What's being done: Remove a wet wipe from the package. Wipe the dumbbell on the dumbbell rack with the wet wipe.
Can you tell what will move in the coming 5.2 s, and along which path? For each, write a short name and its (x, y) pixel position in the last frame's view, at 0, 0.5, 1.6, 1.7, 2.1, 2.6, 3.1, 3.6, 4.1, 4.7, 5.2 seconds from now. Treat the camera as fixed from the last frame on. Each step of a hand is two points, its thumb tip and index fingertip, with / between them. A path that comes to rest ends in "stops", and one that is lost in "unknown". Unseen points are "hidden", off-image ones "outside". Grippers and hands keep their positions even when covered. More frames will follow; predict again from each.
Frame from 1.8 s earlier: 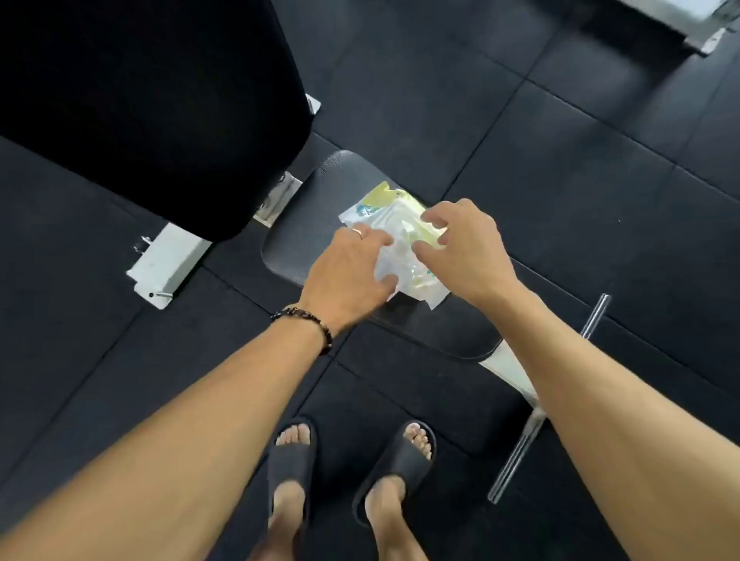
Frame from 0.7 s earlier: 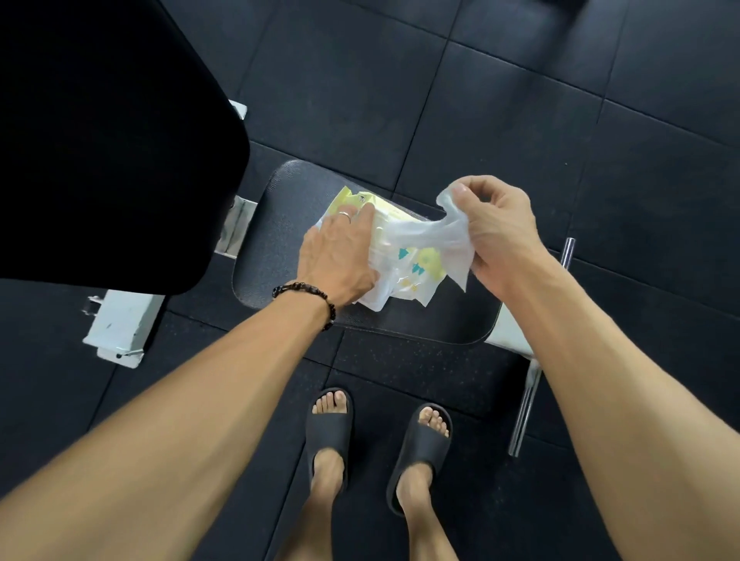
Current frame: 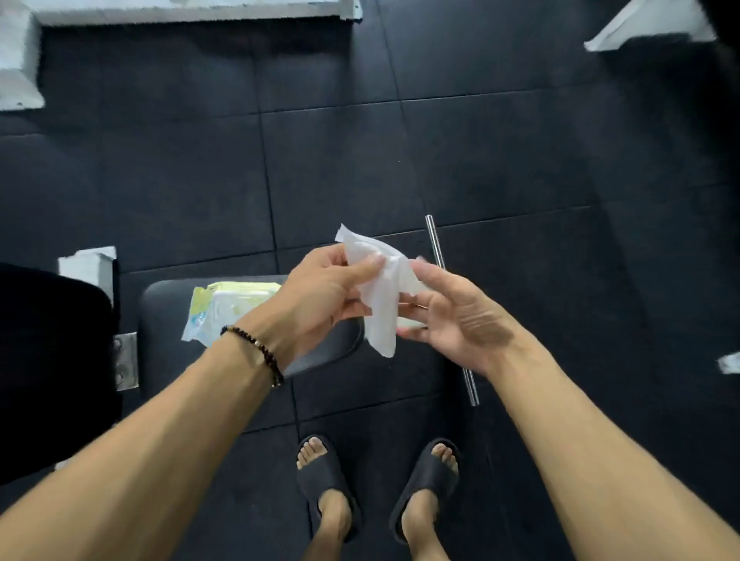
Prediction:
white wet wipe: (382, 283) outside outside outside outside outside outside outside outside outside outside
left hand: (379, 260)/(390, 267) outside outside outside outside outside outside outside outside outside outside
right hand: (406, 262)/(391, 271) outside outside outside outside outside outside outside outside outside outside

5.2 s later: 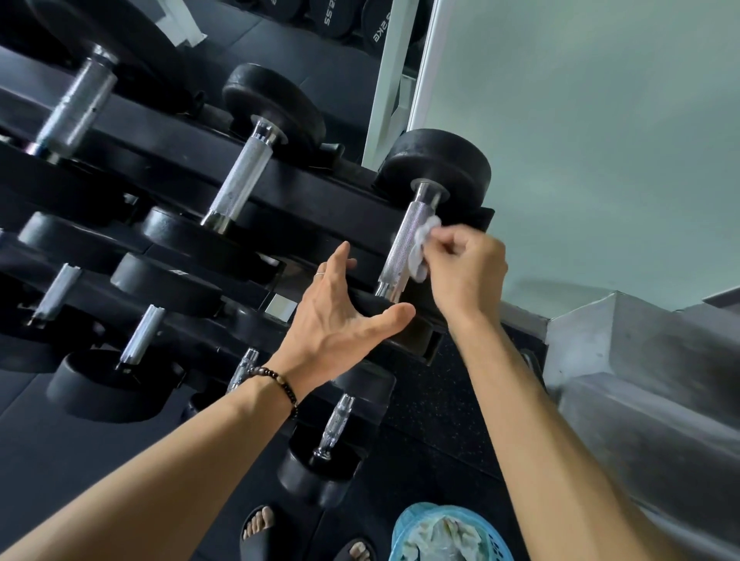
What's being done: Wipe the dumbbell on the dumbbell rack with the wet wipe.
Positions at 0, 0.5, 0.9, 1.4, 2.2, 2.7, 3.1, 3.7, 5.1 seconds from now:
white wet wipe: (422, 248) (400, 273) (436, 213) (408, 274) (422, 235) (393, 249) (392, 283) (396, 261) (394, 278)
left hand: (413, 310)/(353, 232) (414, 308)/(353, 231) (413, 309)/(352, 233) (410, 308)/(354, 232) (413, 306)/(352, 232) (410, 305)/(350, 232) (410, 305)/(349, 234) (401, 253)/(410, 240) (398, 281)/(383, 278)
right hand: (427, 232)/(422, 235) (410, 273)/(409, 272) (436, 210)/(429, 196) (414, 279)/(405, 273) (426, 246)/(420, 230) (409, 270)/(396, 254) (400, 294)/(393, 288) (399, 247)/(399, 237) (426, 293)/(419, 284)

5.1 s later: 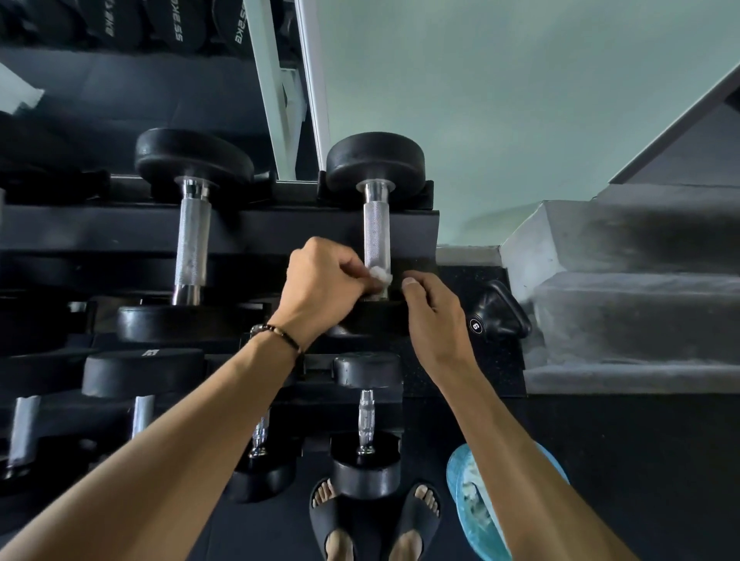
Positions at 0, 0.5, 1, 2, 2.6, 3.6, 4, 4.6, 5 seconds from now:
white wet wipe: (379, 278) (367, 211) (365, 209) (367, 240) (373, 246) (366, 287) (366, 288) (327, 283) (251, 299)
left hand: (384, 278)/(371, 281) (372, 211)/(370, 209) (365, 216)/(367, 208) (358, 246)/(366, 236) (358, 256)/(380, 238) (347, 299)/(374, 292) (354, 289)/(379, 278) (324, 286)/(325, 275) (252, 295)/(252, 281)
right hand: (411, 278)/(399, 272) (414, 281)/(394, 290) (403, 282)/(404, 270) (380, 298)/(393, 282) (381, 300)/(392, 281) (380, 295)/(392, 283) (379, 297)/(398, 283) (338, 282)/(344, 259) (249, 287)/(244, 281)

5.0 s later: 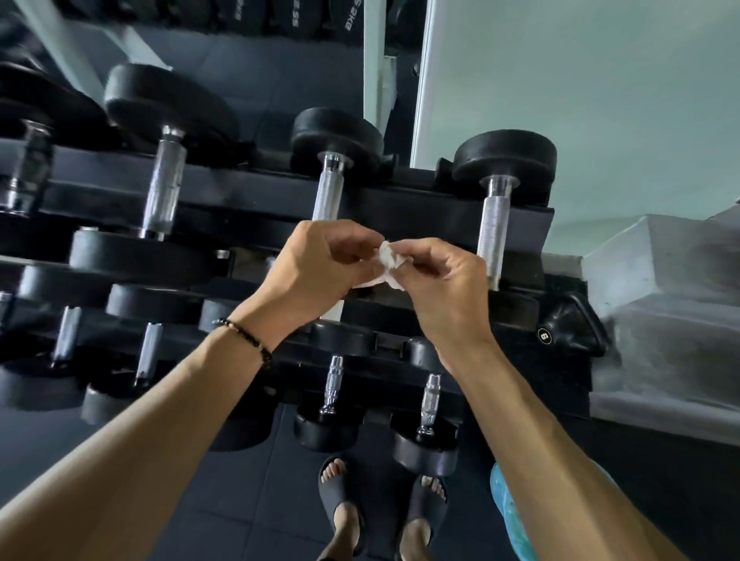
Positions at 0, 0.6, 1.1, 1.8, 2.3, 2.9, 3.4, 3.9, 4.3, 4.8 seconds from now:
white wet wipe: (387, 265) (348, 192) (333, 169) (332, 197) (320, 237) (335, 198) (331, 226) (340, 215) (341, 178) (337, 243)
left hand: (388, 261)/(388, 249) (303, 246)/(296, 247) (291, 241)/(295, 259) (287, 244)/(298, 259) stops
right hand: (388, 254)/(386, 248) (361, 187)/(348, 179) (337, 172)/(334, 170) (338, 188)/(328, 189) (330, 237)/(322, 239) (337, 209)/(330, 197) (336, 243)/(327, 230) (343, 226)/(335, 214) (348, 194)/(345, 174) (344, 258)/(326, 247)

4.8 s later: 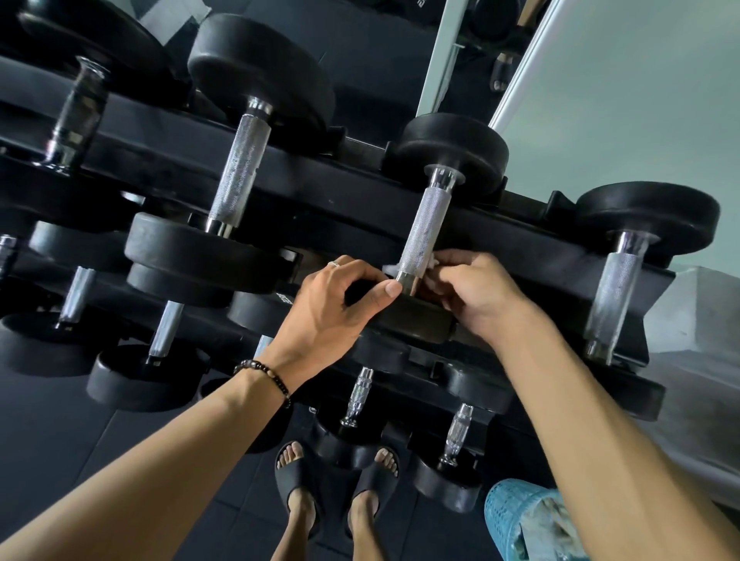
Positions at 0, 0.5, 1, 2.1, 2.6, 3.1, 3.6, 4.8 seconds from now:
white wet wipe: (425, 268) (427, 256) (426, 268) (429, 185) (444, 189) (423, 247) (418, 261) (411, 244)
left hand: (398, 280)/(391, 290) (397, 279)/(391, 290) (396, 278)/(390, 289) (432, 187)/(432, 171) (452, 189)/(439, 184) (434, 242)/(420, 240) (428, 263)/(411, 256) (418, 234)/(414, 225)
right hand: (428, 285)/(414, 272) (435, 265)/(431, 250) (426, 283)/(419, 271) (458, 307)/(448, 295) (457, 303)/(443, 289) (456, 304)/(440, 293) (458, 305)/(440, 291) (429, 289)/(439, 275)

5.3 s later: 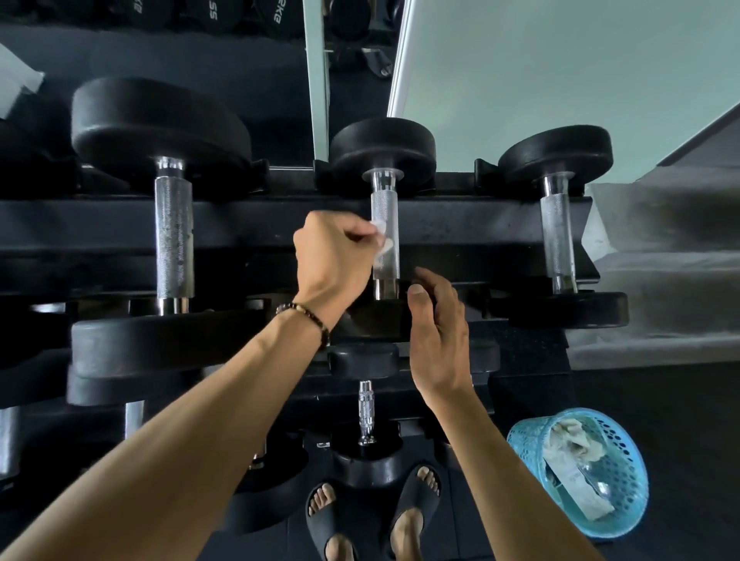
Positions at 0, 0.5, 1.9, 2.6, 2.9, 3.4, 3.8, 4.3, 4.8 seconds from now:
white wet wipe: (383, 244) (370, 257) (375, 265) (390, 275) (382, 247) (389, 265) (352, 278) (276, 293) (180, 207)
left hand: (381, 229)/(378, 223) (368, 243)/(373, 238) (366, 268)/(383, 256) (359, 276)/(389, 272) (367, 260)/(383, 237) (365, 274)/(378, 253) (336, 280)/(350, 262) (254, 292)/(277, 267) (135, 296)/(144, 321)
right hand: (419, 287)/(411, 266) (417, 284)/(404, 271) (424, 286)/(405, 277) (426, 287)/(413, 272) (428, 288)/(417, 271) (424, 289)/(415, 270) (403, 287)/(402, 259) (279, 290)/(257, 288) (196, 213)/(179, 206)

